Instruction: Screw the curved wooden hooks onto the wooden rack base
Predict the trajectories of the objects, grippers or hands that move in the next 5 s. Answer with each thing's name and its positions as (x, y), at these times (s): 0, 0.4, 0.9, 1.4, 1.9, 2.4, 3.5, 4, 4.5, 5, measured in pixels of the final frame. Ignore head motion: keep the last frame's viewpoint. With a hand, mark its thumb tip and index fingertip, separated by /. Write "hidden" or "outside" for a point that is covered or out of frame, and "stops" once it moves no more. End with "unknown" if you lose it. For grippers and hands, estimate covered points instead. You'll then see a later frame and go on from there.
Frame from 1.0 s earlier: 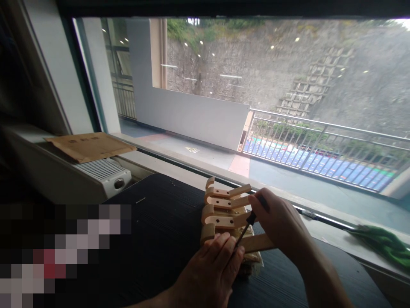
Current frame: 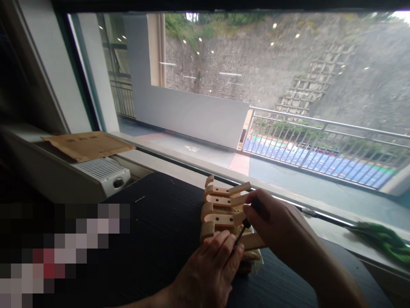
left hand: (235, 282)/(244, 248) (235, 284)/(243, 247) (235, 282)/(244, 248) (235, 281)/(245, 248) (236, 283)/(244, 247) (234, 282)/(244, 249) (241, 293)/(245, 261) (243, 291)/(247, 266) (210, 234)/(220, 218) (207, 248)/(217, 226)
right hand: (246, 207)/(250, 210) (252, 198)/(254, 205) (245, 206)/(249, 209) (247, 209)/(246, 208) (250, 203)/(253, 207) (247, 204)/(251, 210) (247, 204)/(248, 203) (249, 200)/(252, 205) (248, 205)/(253, 210) (245, 208)/(246, 210)

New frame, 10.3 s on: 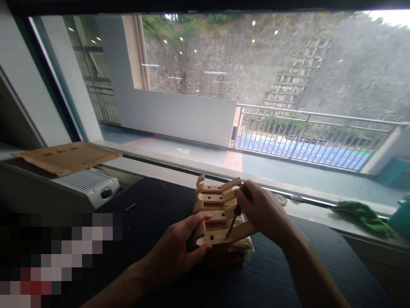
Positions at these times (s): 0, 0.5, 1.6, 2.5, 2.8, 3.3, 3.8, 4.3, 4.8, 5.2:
right hand: (237, 192)/(242, 200) (233, 197)/(239, 204) (237, 195)/(238, 198) (233, 191)/(238, 199) (231, 194)/(238, 201) (230, 197)/(236, 203) (231, 201)/(234, 207) (240, 193)/(244, 200) (235, 197)/(238, 200) (234, 198)/(237, 200)

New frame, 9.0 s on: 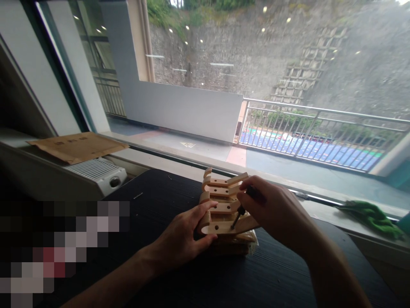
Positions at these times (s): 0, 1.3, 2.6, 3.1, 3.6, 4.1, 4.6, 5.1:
right hand: (240, 195)/(243, 198) (241, 190)/(241, 194) (237, 196)/(234, 200) (238, 192)/(243, 199) (237, 188)/(241, 194) (238, 194)/(240, 194) (242, 188)/(245, 195) (238, 195)/(236, 197)

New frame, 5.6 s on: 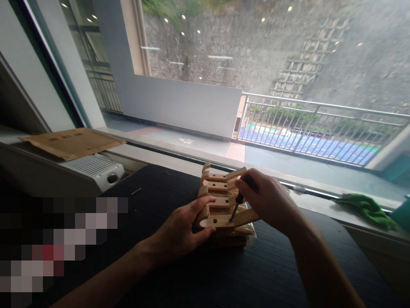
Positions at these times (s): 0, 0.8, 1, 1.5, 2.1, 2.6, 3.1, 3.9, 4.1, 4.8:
right hand: (238, 182)/(241, 189) (235, 185)/(241, 191) (234, 187)/(239, 189) (235, 188)/(238, 191) (239, 185)/(244, 189) (239, 188)/(238, 186) (241, 184)/(243, 188) (243, 182)/(248, 189) (244, 187)/(246, 191) (242, 184)/(245, 191)

